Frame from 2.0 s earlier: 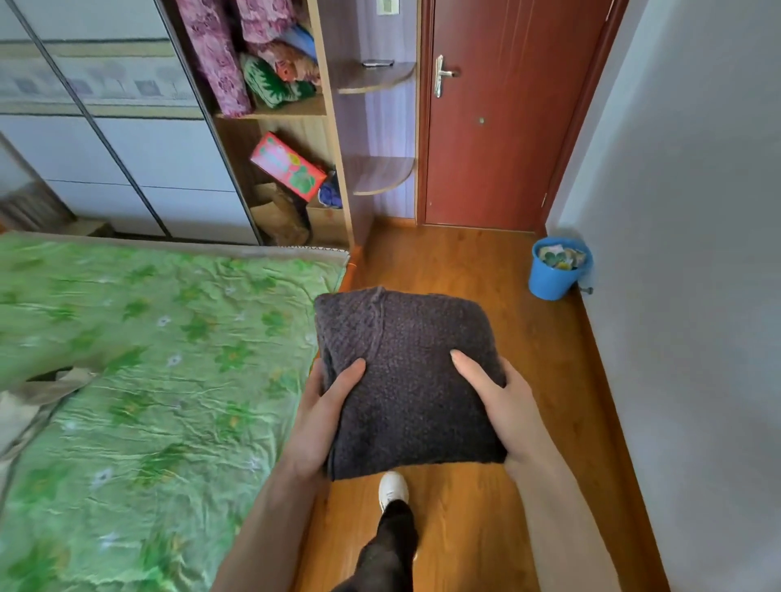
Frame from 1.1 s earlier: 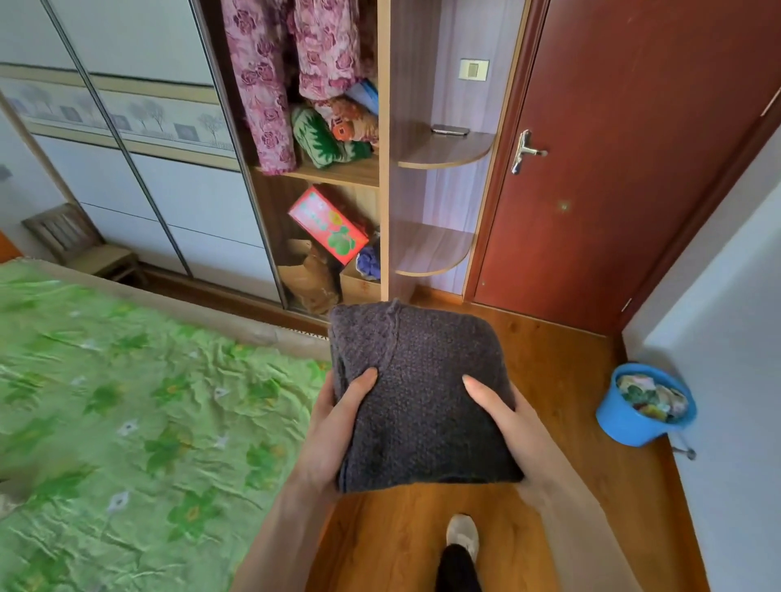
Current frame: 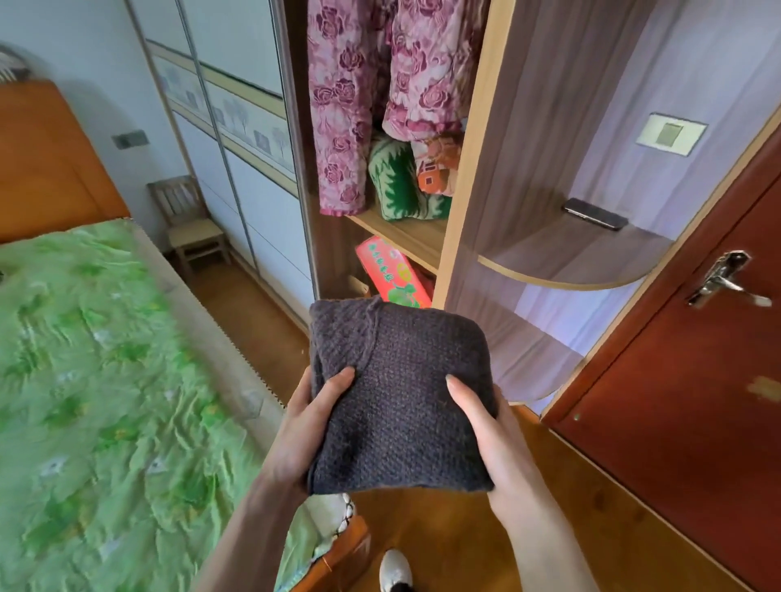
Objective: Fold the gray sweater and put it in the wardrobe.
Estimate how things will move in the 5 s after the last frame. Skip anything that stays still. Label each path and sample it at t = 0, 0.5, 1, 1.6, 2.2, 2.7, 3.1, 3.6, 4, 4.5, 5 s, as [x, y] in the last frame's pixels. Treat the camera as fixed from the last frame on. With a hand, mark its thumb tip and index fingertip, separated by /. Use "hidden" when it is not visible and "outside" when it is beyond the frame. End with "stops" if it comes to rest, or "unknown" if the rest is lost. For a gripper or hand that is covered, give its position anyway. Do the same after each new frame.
folded dark gray knit sweater: [400, 397] [358, 265] [291, 220] [248, 174] [189, 136] [180, 122] [166, 105] [166, 94] [169, 83] [181, 92] [174, 90]
white sliding wardrobe door with tree pattern band: [250, 122] [250, 122] [250, 122] [250, 122] [250, 122] [250, 122] [250, 122] [250, 122] [250, 122] [250, 122] [254, 106]
left hand: [351, 375]/[350, 356] [318, 259]/[315, 260] [257, 216]/[246, 224] [216, 171]/[208, 178] [159, 132]/[158, 139] [158, 113]/[151, 125] [143, 99]/[139, 106] [145, 87]/[146, 95] [153, 74]/[156, 84] [159, 77]/[170, 90] [155, 68]/[170, 87]
right hand: [453, 380]/[462, 364] [387, 234]/[395, 236] [308, 188]/[307, 199] [258, 145]/[257, 159] [200, 111]/[204, 121] [189, 101]/[194, 110] [172, 80]/[179, 91] [171, 71]/[186, 87] [174, 62]/[189, 73] [189, 62]/[196, 63] [207, 47]/[202, 23]

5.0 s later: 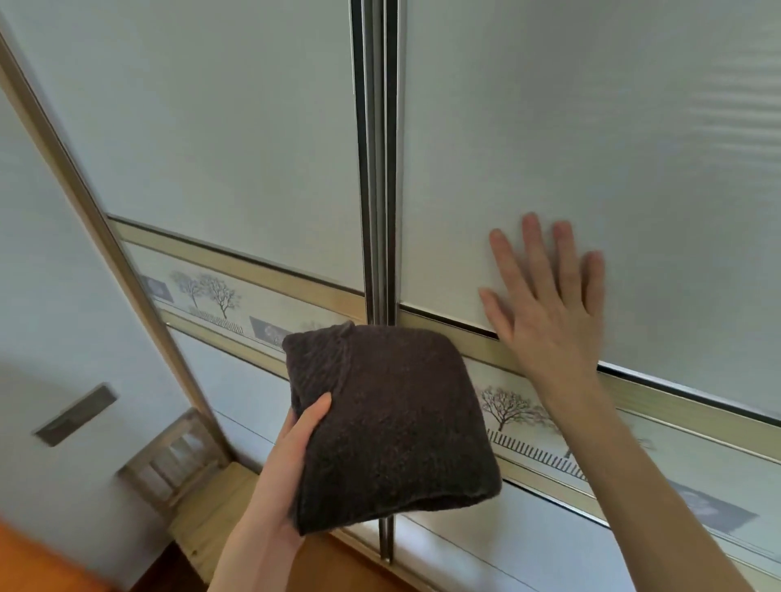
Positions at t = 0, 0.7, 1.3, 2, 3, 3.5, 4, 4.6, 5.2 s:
folded dark gray knit sweater: [390, 424] [409, 422] [494, 432] [625, 414] outside outside outside [779, 201] outside
white sliding wardrobe door with tree pattern band: [616, 397] [660, 423] outside outside outside outside outside stops
left hand: [335, 386]/[330, 390] [352, 398]/[346, 380] [434, 393]/[427, 370] [552, 366]/[534, 349] [732, 341]/[678, 320] [779, 347]/[728, 329] outside/[765, 308] [702, 173]/[651, 188] [714, 185]/[666, 160]
right hand: [495, 284]/[514, 231] [626, 317]/[673, 261] outside outside outside outside outside outside outside

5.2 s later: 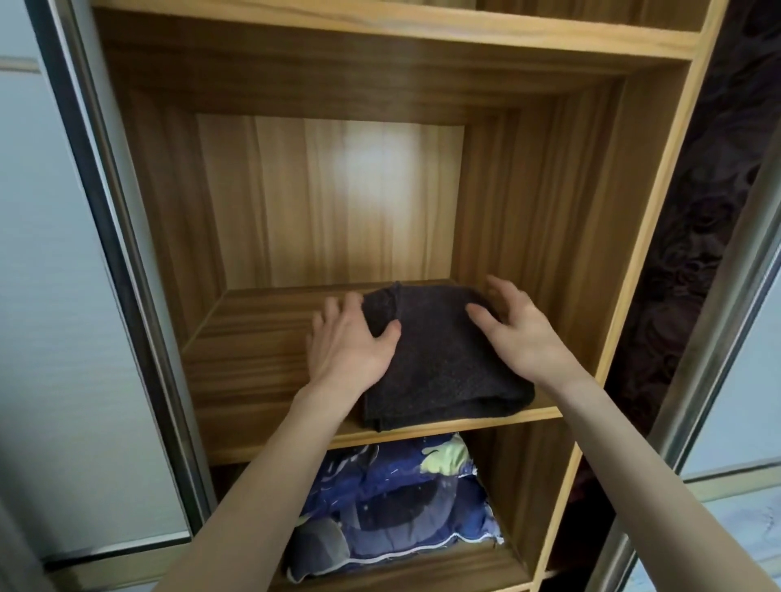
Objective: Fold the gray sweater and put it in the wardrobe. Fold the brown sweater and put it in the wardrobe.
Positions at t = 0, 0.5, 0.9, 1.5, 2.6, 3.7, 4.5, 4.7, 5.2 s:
folded dark gray knit sweater: [442, 354] [438, 361] [418, 371] [418, 371] hidden hidden hidden hidden hidden
left hand: [396, 317]/[360, 296] [426, 327]/[405, 301] [432, 332]/[412, 300] [673, 518]/[645, 447] outside outside outside outside unknown
right hand: [469, 302]/[483, 276] [437, 316]/[439, 303] [462, 306]/[469, 281] outside outside outside unknown

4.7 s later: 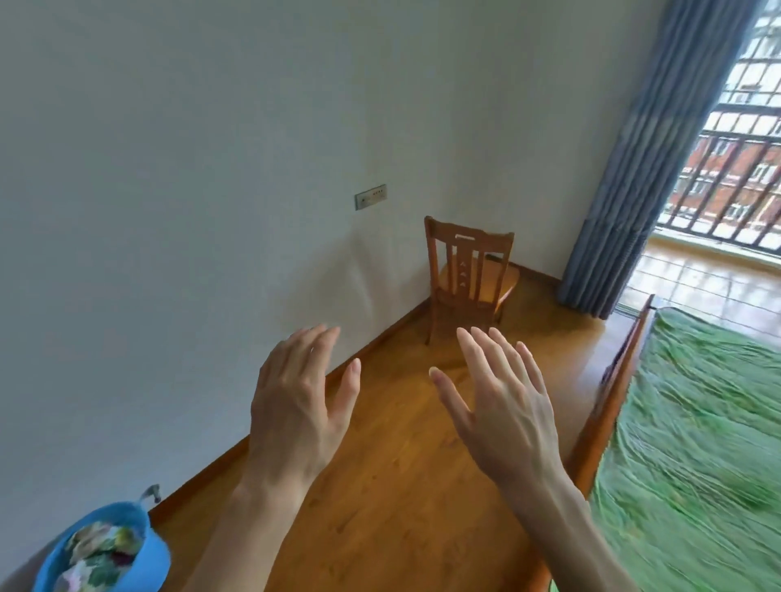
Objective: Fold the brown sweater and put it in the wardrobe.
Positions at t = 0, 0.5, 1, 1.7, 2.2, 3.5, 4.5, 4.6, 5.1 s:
left hand: [357, 367]/[337, 335] [395, 265]/[395, 250] [453, 229]/[457, 220] [564, 195]/[561, 191] [609, 172]/[604, 173] [743, 143]/[743, 140] outside outside outside
right hand: [438, 370]/[464, 336] [467, 272]/[505, 259] [508, 249]/[547, 242] [598, 209]/[626, 205] [641, 189]/[666, 188] [771, 142]/outside outside outside outside

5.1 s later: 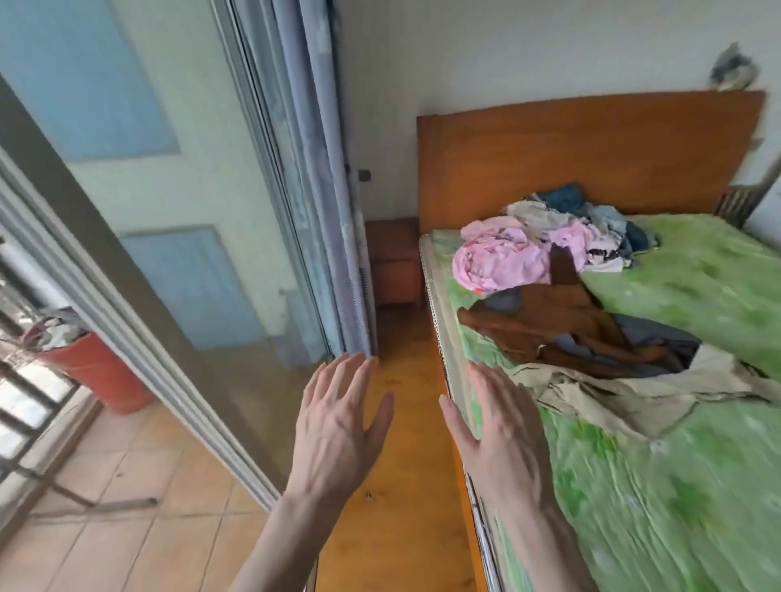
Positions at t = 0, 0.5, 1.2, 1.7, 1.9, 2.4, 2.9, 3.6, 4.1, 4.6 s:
brown sweater with gray collar: [552, 323] [552, 323] [552, 323] [552, 323] [552, 323] [552, 323] [538, 336] [533, 322] [555, 270] [632, 220]
left hand: [387, 388]/[369, 361] [445, 290]/[437, 274] [470, 227]/[469, 221] [478, 222]/[477, 217] [481, 232]/[480, 229] [483, 284]/[480, 285] [482, 305]/[479, 297] [491, 281]/[489, 283] [534, 230]/[532, 228] [620, 120]/[619, 128]
right hand: [448, 397]/[472, 366] [495, 311]/[520, 294] [497, 230]/[520, 225] [509, 219]/[526, 216] [512, 234]/[526, 233] [513, 288]/[519, 279] [520, 300]/[515, 290] [532, 282]/[532, 279] [600, 211]/[609, 223] [698, 117]/[713, 122]

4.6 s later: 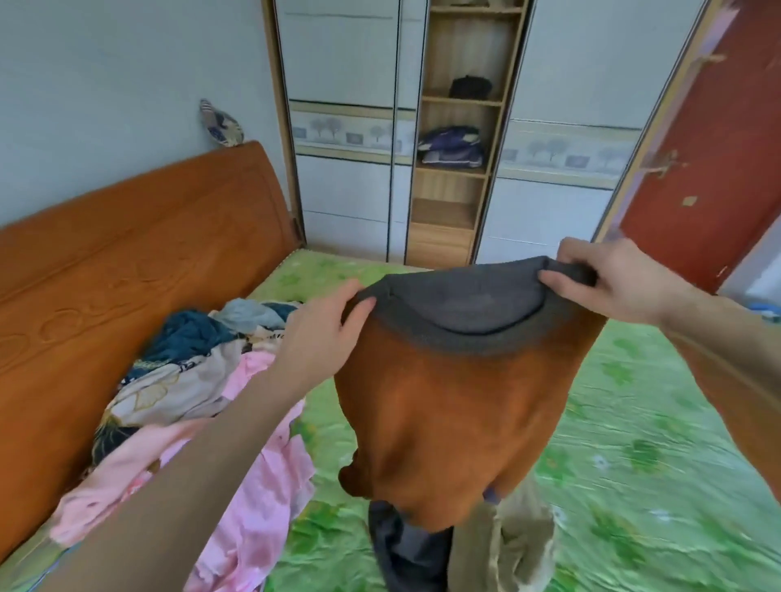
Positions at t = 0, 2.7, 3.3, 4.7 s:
brown sweater with gray collar: [458, 397] outside [635, 541] [589, 567]
left hand: [371, 295]/[370, 303] [680, 424]/[655, 439] [575, 419]/[563, 423] [641, 529]/[631, 495]
right hand: [545, 276]/[573, 278] outside [692, 452]/[697, 461] [701, 535]/[700, 541]

